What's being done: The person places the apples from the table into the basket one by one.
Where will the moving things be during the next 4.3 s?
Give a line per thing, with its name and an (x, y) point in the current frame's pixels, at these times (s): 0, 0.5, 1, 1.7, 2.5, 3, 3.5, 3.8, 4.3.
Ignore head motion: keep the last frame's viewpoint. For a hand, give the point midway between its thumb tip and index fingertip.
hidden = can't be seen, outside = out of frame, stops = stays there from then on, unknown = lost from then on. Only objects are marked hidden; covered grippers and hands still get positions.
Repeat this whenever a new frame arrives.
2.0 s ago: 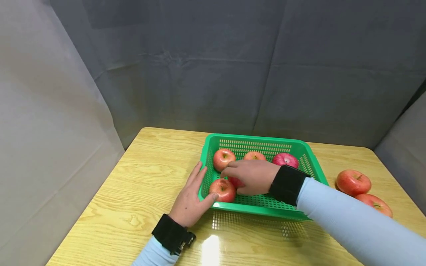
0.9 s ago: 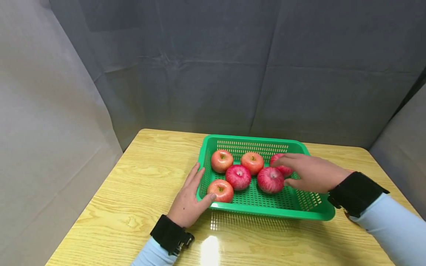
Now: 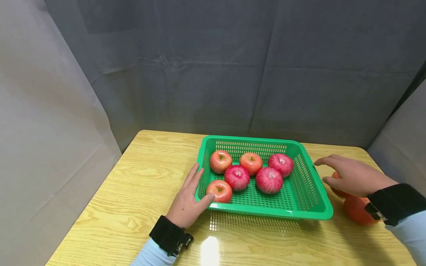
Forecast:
red-orange apple: (360, 210) (360, 210) (360, 210) (362, 211) (355, 207) (347, 190) (325, 183) (314, 183) (289, 188)
right hand: (322, 172) (342, 188) (348, 193) (352, 199) (342, 198) (337, 186) (317, 179) (306, 181) (281, 184)

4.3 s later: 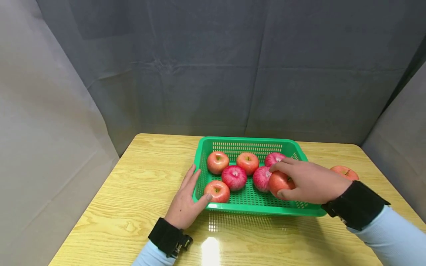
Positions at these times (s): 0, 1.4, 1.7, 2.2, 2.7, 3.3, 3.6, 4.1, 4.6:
red-orange apple: (283, 185) (254, 190) (252, 192) (248, 195) stops
right hand: (277, 182) (252, 190) (250, 193) (253, 191) (254, 189) (271, 181) (282, 177) (300, 170) (314, 166)

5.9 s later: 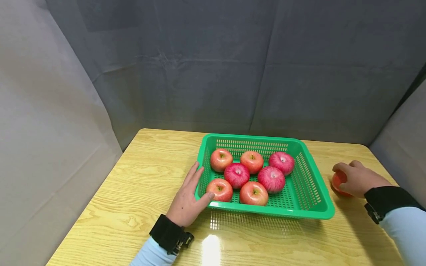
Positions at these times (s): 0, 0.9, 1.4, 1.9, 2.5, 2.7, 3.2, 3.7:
red-orange apple: (344, 183) (343, 185) (342, 169) (312, 180) (294, 195) (292, 198) (288, 198) (290, 202)
right hand: (339, 178) (339, 178) (338, 165) (314, 172) (295, 190) (292, 193) (288, 195) (288, 195)

